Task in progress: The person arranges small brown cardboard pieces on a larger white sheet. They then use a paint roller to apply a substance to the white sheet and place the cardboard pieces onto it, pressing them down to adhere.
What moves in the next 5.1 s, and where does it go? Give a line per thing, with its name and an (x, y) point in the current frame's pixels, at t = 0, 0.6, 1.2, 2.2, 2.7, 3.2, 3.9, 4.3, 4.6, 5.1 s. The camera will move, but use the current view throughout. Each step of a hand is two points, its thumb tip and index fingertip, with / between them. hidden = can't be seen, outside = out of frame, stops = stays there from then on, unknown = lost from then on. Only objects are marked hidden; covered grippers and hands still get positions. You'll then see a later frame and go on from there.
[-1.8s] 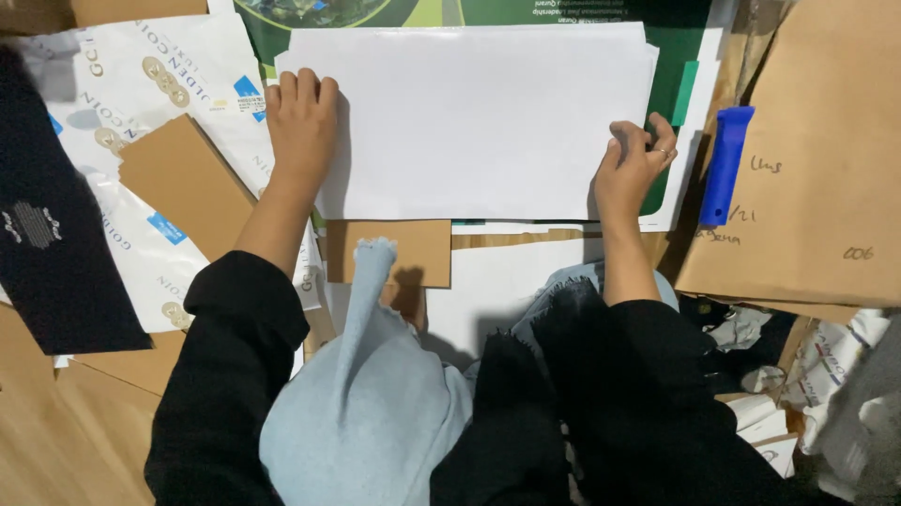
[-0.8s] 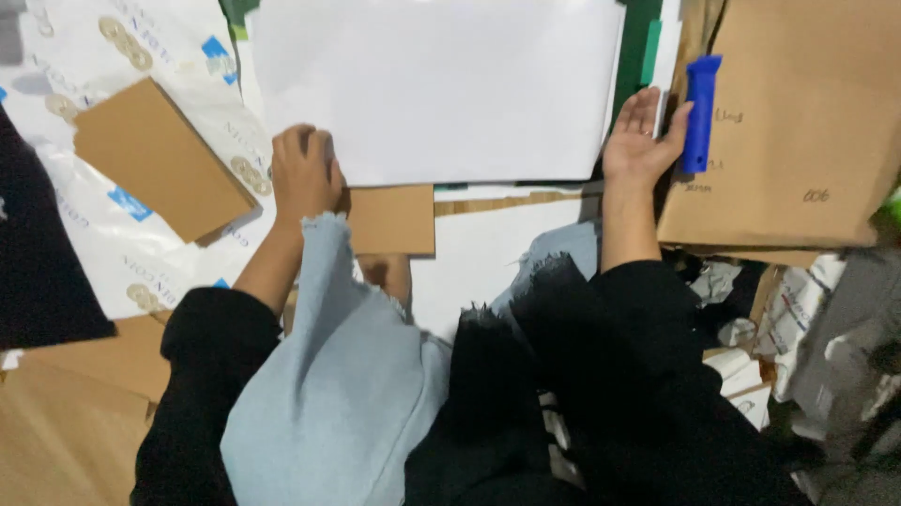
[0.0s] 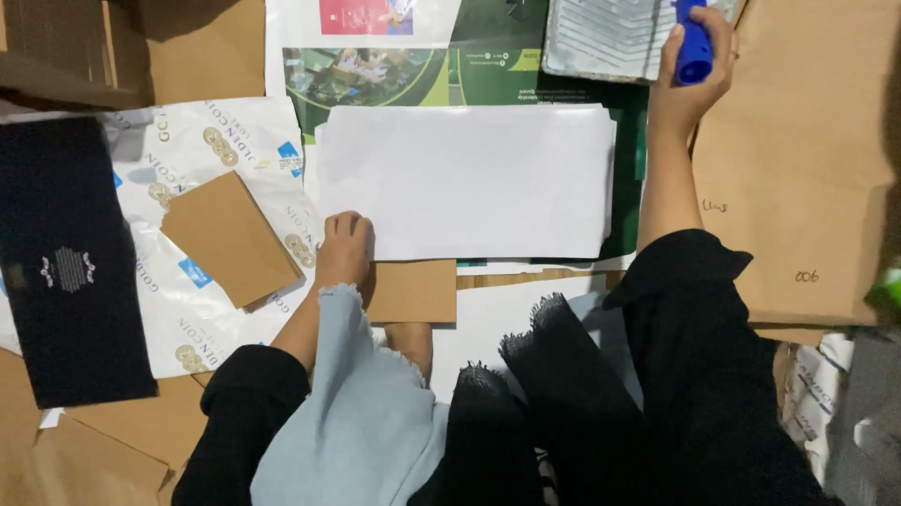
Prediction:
paint roller with blue handle: (691, 21) (697, 168) (553, 224) (786, 213) (797, 206) (689, 172) (744, 295) (756, 290) (833, 287) (831, 303)
right hand: (687, 29)/(696, 17) (720, 199)/(736, 193) (615, 181)/(614, 202) (863, 167)/(881, 184) (881, 168)/(884, 197) (784, 136)/(801, 153) (809, 271)/(804, 298) (839, 269)/(849, 288) outside outside/(898, 304)

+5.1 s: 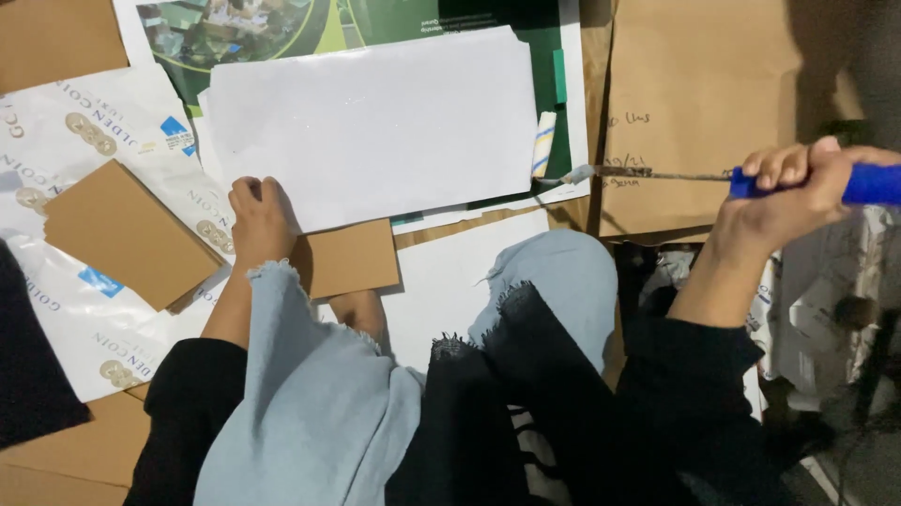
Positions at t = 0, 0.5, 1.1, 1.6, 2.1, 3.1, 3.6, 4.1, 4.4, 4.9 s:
paint roller with blue handle: (741, 183) (719, 201) (611, 169) (474, 193) (299, 208) (285, 222) (311, 234) (320, 200) (361, 238) (403, 229)
left hand: (267, 221)/(270, 192) (270, 224)/(271, 188) (266, 229)/(267, 188) (257, 206)/(242, 187) (260, 216)/(254, 210) (256, 220)/(247, 209) stops
right hand: (809, 142)/(799, 170) (778, 167)/(770, 193) (662, 127)/(664, 155) (519, 138)/(548, 122) (322, 281)/(346, 283) (283, 284)/(303, 285) (303, 300)/(330, 305) (307, 270)/(329, 275) (342, 299)/(363, 308) (400, 294)/(416, 301)

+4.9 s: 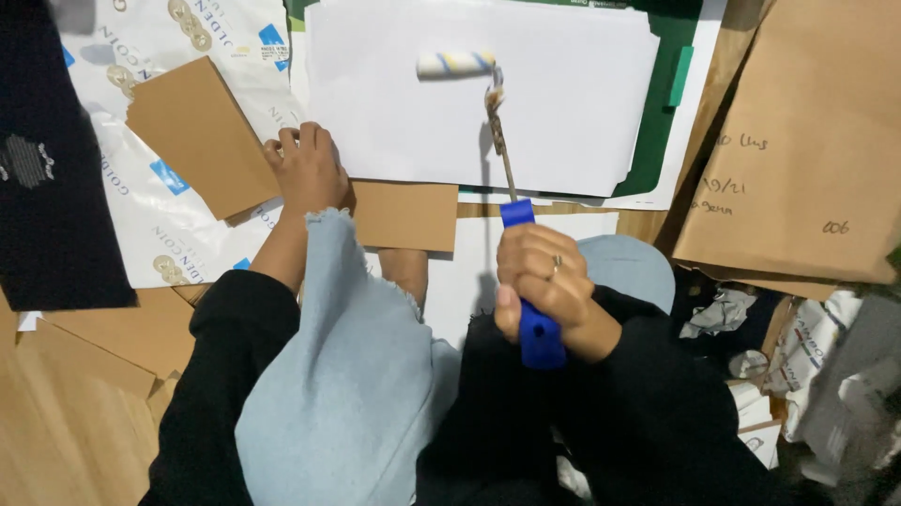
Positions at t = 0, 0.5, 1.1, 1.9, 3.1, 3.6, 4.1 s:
paint roller with blue handle: (517, 214) (538, 139) (594, 166) (526, 202) (424, 124) (513, 145) (747, 243)
left hand: (323, 160)/(325, 144) (344, 175)/(326, 146) (319, 173)/(328, 150) (290, 142)/(294, 126) (192, 142)/(180, 120) (297, 172)/(295, 151) (340, 176)/(334, 138)
right hand: (498, 281)/(507, 291) (528, 212)/(529, 223) (655, 134)/(672, 144) (582, 180)/(586, 204) (464, 85)/(481, 98) (584, 130)/(578, 151) (820, 238)/(822, 253)

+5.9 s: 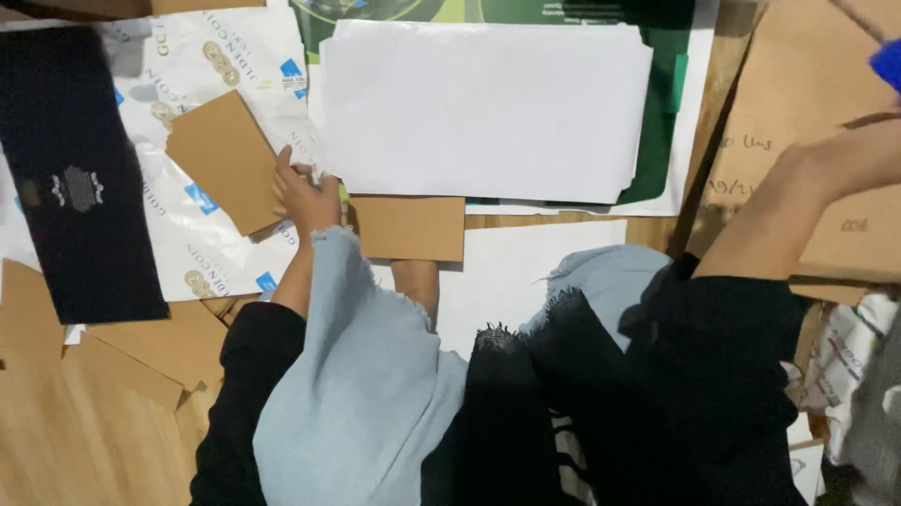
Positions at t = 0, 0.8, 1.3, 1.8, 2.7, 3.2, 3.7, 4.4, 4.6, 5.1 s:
paint roller with blue handle: (887, 62) (782, 86) stops
brown cardboard piece: (229, 160) (222, 148) (472, 139) (649, 119) (610, 109) (603, 110) (602, 110) (589, 107) stops
left hand: (323, 183)/(284, 151) (276, 164)/(199, 157) (450, 174)/(457, 131) (531, 130)/(551, 99) (549, 132)/(571, 83) (548, 127)/(570, 82) (550, 120)/(574, 79) (549, 115)/(573, 82) (565, 113)/(574, 82) (563, 114)/(574, 84)
right hand: outside (625, 127)/(614, 126) (498, 162)/(496, 139) (671, 116)/(685, 112) (624, 114)/(657, 78) (617, 117)/(655, 80) (617, 117)/(653, 79) (605, 124)/(650, 84) stops

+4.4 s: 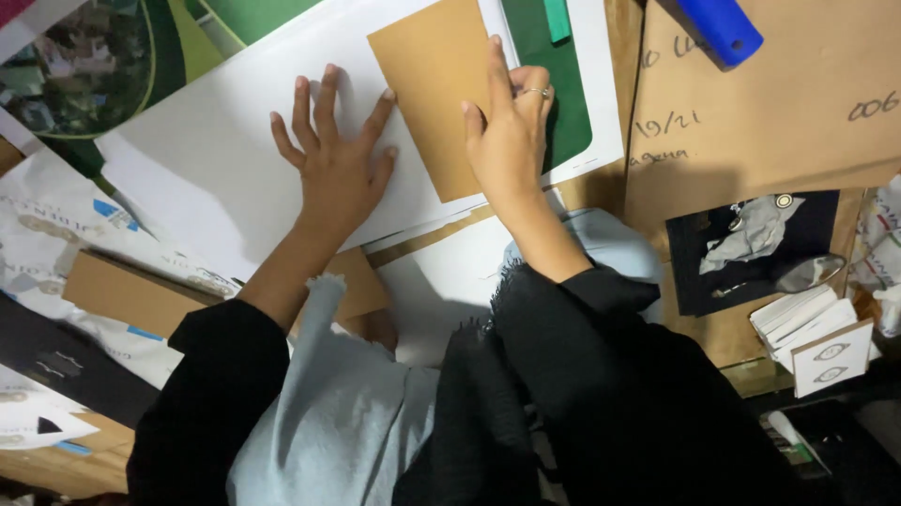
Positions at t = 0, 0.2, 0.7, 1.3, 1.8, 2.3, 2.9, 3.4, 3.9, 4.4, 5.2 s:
brown cardboard piece: (436, 98) (434, 97) (431, 92) (435, 95) (435, 97) (454, 95) (454, 97) (453, 107) (453, 121) stops
large white sheet: (317, 134) (317, 134) (317, 134) (317, 134) (317, 134) (317, 134) (317, 134) (317, 134) (317, 134) (309, 155) (306, 180)
left hand: (386, 145)/(389, 97) (398, 143)/(390, 96) (397, 143)/(392, 95) (400, 143)/(394, 96) (399, 144)/(392, 96) (404, 149)/(387, 92) (410, 159)/(394, 86) (390, 198)/(387, 148) (427, 239)/(445, 197) (411, 227)/(442, 199) (349, 225)/(352, 178)
right hand: (471, 105)/(496, 41) (473, 106)/(496, 40) (471, 107)/(499, 39) (474, 107)/(502, 40) (473, 107)/(484, 39) (483, 98)/(487, 34) (482, 99)/(485, 34) (491, 92)/(483, 59) (563, 139)/(546, 122) (522, 160)/(532, 151) (498, 178)/(526, 158)

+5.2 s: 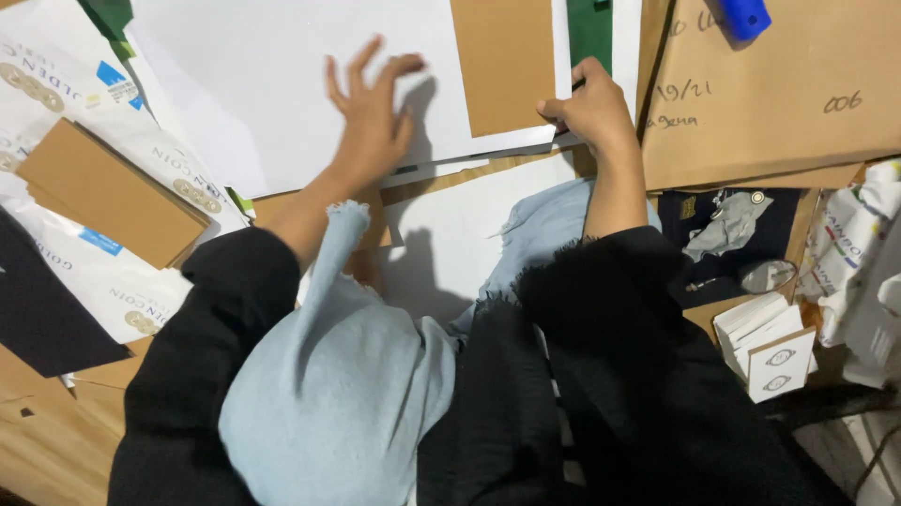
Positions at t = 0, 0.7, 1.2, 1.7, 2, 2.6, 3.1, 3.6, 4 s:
brown cardboard piece: (504, 53) (504, 53) (504, 53) (511, 32) stops
brown cardboard piece: (113, 191) (113, 191) (113, 191) (113, 191) (113, 191) (106, 190) (58, 207) (209, 147) (259, 102)
left hand: (392, 118)/(412, 62) (240, 185)/(226, 152) (238, 200)/(223, 169) (226, 187)/(228, 162) (220, 185)/(217, 164) (171, 197)/(88, 207) (41, 218)/outside (183, 201)/(187, 178) (198, 148)/(200, 127)
right hand: (542, 103)/(572, 86) (535, 116)/(569, 96) (534, 87)/(572, 28) (471, 31)/outside (473, 37)/outside (468, 49)/outside (375, 106)/(369, 73) (267, 213)/(270, 174) (307, 151)/(326, 126)

